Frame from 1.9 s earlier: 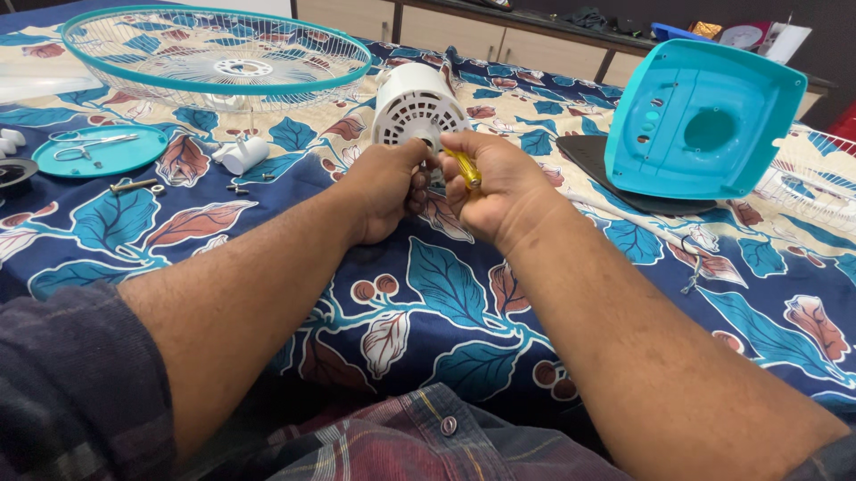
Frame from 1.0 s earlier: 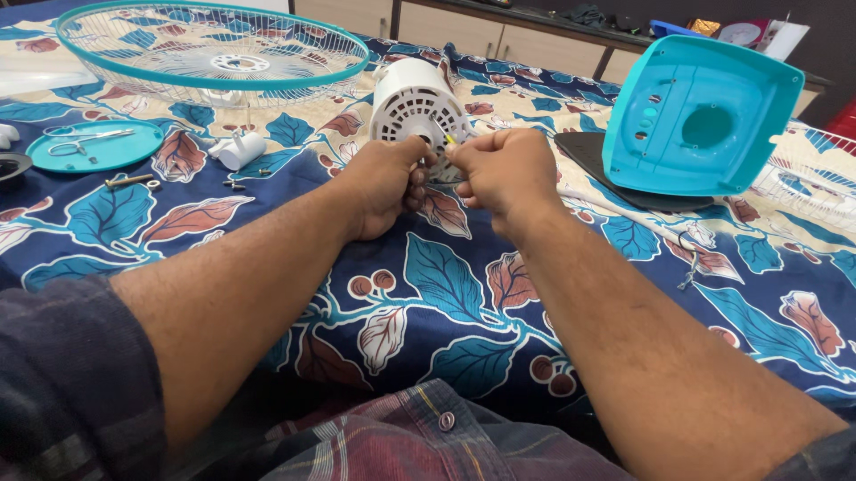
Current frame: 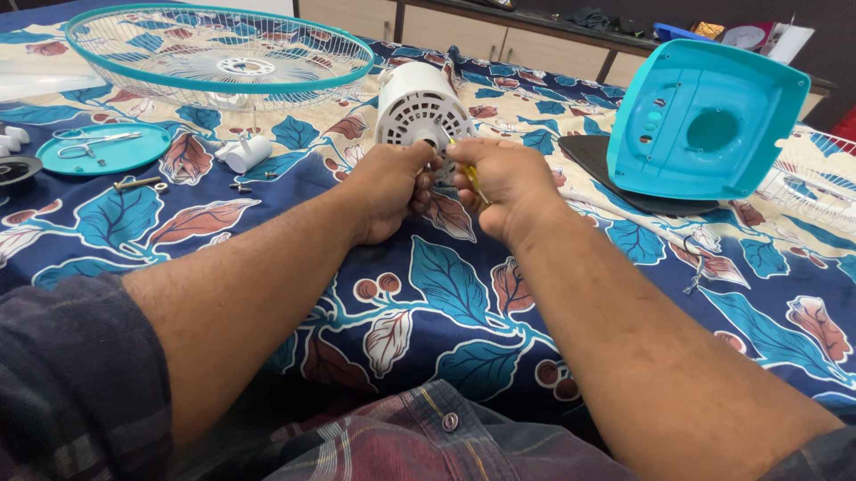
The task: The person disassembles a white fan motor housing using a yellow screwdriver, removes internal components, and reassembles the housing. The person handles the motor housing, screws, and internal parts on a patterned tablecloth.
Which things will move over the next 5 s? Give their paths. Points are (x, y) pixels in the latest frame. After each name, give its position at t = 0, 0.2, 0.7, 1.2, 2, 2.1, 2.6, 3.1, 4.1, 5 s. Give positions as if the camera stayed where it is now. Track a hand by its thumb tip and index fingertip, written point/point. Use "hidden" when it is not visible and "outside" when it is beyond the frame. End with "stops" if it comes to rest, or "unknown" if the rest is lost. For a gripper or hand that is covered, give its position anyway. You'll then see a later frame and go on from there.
yellow screwdriver: (468, 171) (462, 165) (461, 165) (538, 186) hidden hidden hidden hidden (587, 212) (587, 212)
left hand: (432, 152)/(439, 169) (433, 154)/(439, 170) (431, 154)/(438, 169) (431, 154)/(442, 168) (265, 162)/(263, 155) (248, 166)/(250, 161) (264, 178)/(264, 173) (333, 149)/(334, 158) (453, 178)/(461, 191) (209, 172)/(205, 163)
right hand: (454, 146)/(455, 149) (453, 146)/(455, 154) (462, 138)/(452, 152) (547, 196)/(534, 183) (525, 182)/(526, 179) (517, 186)/(514, 182) (501, 193)/(503, 190) (523, 166)/(532, 158) (461, 198)/(462, 181) (494, 205)/(516, 198)

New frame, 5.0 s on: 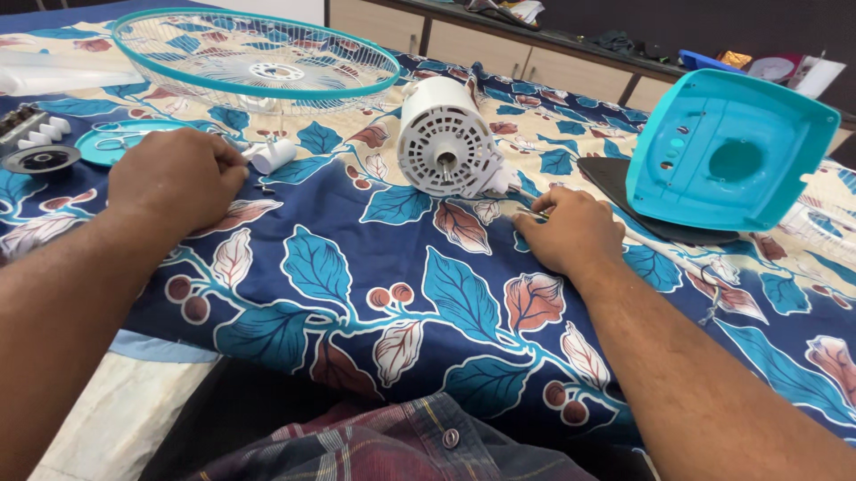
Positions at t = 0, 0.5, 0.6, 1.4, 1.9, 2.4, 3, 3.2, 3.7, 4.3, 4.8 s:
small silver screw: (265, 188) hidden hidden hidden hidden hidden hidden hidden (485, 214) (485, 213) hidden
left hand: (239, 176)/(236, 167) (263, 196)/(254, 183) (264, 195)/(251, 183) (260, 201)/(245, 196) (261, 191)/(252, 190) (253, 192)/(235, 203) (409, 186)/(396, 219) (481, 203)/(477, 235) (484, 227)/(444, 247) (443, 159)/(460, 172) (440, 132)/(469, 138)
right hand: (514, 223)/(536, 217) (511, 224)/(536, 217) (511, 222)/(535, 216) (511, 223)/(536, 219) (512, 222)/(535, 218) (512, 222)/(536, 219) (496, 211)/(513, 193) (482, 232)/(480, 203) (487, 221)/(482, 210) (485, 219)/(487, 217) (484, 170)/(485, 170)

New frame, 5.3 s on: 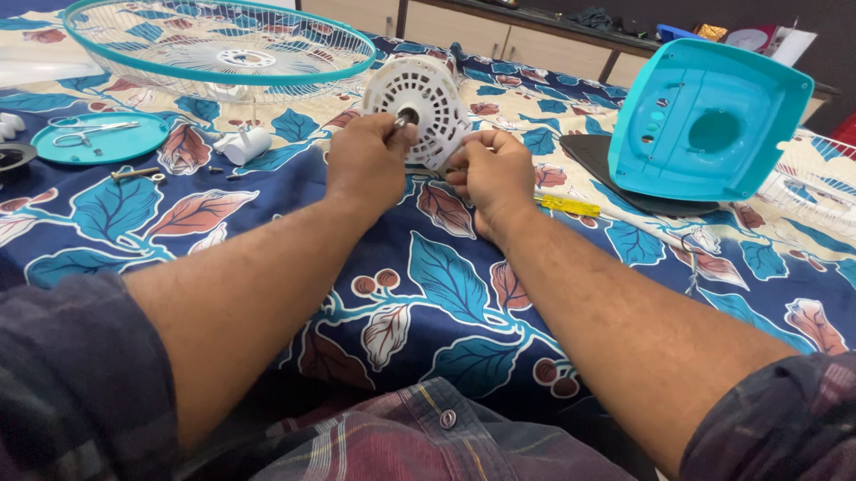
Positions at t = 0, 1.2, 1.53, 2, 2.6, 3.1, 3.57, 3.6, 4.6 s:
white fan motor housing: (413, 112) (419, 111) (423, 112) (420, 118) (418, 116) (422, 119) (421, 120) (422, 119) (420, 95)
left hand: (410, 129)/(404, 138) (431, 122)/(356, 57) (438, 124)/(408, 75) (417, 133)/(422, 124) (424, 126)/(415, 117) (425, 134)/(424, 126) (430, 124)/(428, 115) (429, 123)/(428, 114) (439, 86)/(394, 97)
right hand: (466, 149)/(461, 143) (437, 162)/(492, 93) (439, 166)/(481, 97) (437, 157)/(476, 101) (436, 163)/(476, 92) (441, 176)/(483, 100) (435, 142)/(468, 94) (439, 139)/(460, 99) (480, 121)/(484, 117)

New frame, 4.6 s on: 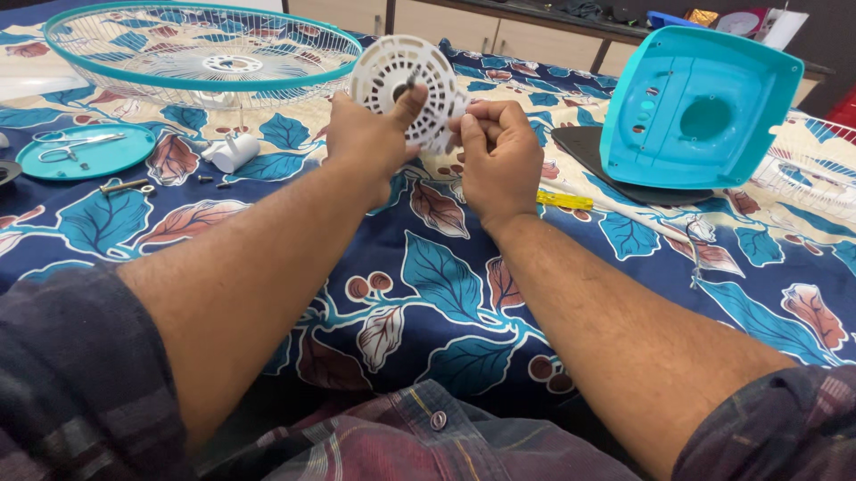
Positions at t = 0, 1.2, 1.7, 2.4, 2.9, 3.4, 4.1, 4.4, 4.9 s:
white fan motor housing: (405, 94) (416, 96) (411, 98) (409, 100) (407, 104) (395, 98) (372, 81) (372, 82) (389, 96)
left hand: (423, 84)/(379, 97) (437, 110)/(342, 50) (427, 107)/(414, 96) (427, 100)/(410, 92) (428, 106)/(410, 98) (416, 97)/(402, 93) (374, 58)/(361, 76) (373, 59)/(360, 80) (400, 72)/(380, 79)
right hand: (465, 118)/(469, 114) (454, 130)/(458, 137) (415, 156)/(419, 148) (462, 109)/(463, 115) (489, 97)/(477, 109) (429, 106)/(439, 110) (476, 77)/(459, 83) (429, 127)/(450, 52) (411, 149)/(424, 59)

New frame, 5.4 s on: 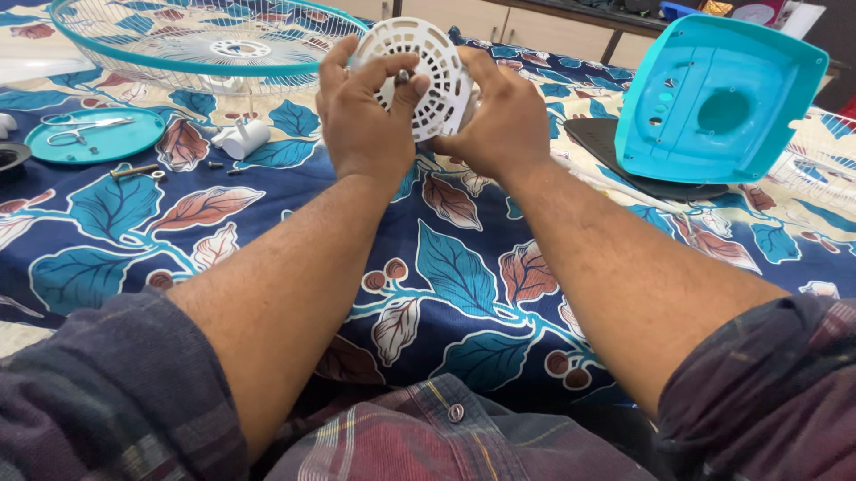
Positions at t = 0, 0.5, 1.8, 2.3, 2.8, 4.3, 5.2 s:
white fan motor housing: (412, 80) (417, 80) (406, 73) (411, 73) (421, 68) (427, 62) (423, 59)
left hand: (431, 78)/(407, 60) (436, 86)/(399, 83) (409, 58)/(395, 71) (404, 48)/(391, 69) (434, 80)/(404, 51) (438, 39)/(422, 33) (434, 26)/(418, 25)
right hand: (427, 140)/(458, 57) (427, 143)/(465, 48) (422, 144)/(456, 40) (414, 148)/(469, 19) (434, 129)/(468, 54) (427, 133)/(475, 35) (476, 59)/(470, 94)

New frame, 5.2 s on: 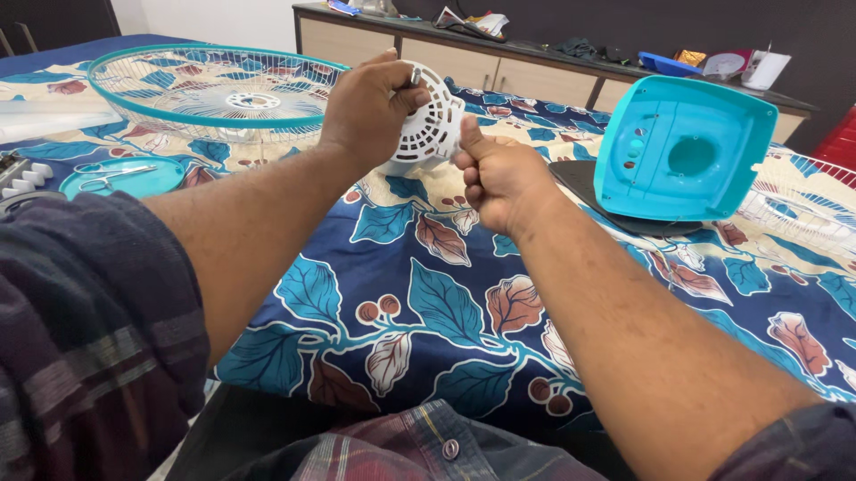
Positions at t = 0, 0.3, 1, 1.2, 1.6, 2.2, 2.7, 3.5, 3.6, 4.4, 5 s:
yellow screwdriver: hidden hidden hidden hidden hidden hidden hidden hidden hidden (542, 230) (478, 123)
right hand: (466, 117)/(462, 146) (460, 127)/(453, 129) (446, 111)/(450, 116) (447, 110)/(447, 105) (430, 124)/(433, 115) (430, 128)/(438, 123) (429, 126)/(437, 121) (431, 127)/(441, 120) (432, 121)/(440, 120) (560, 243)/(559, 231) (477, 125)/(478, 112)

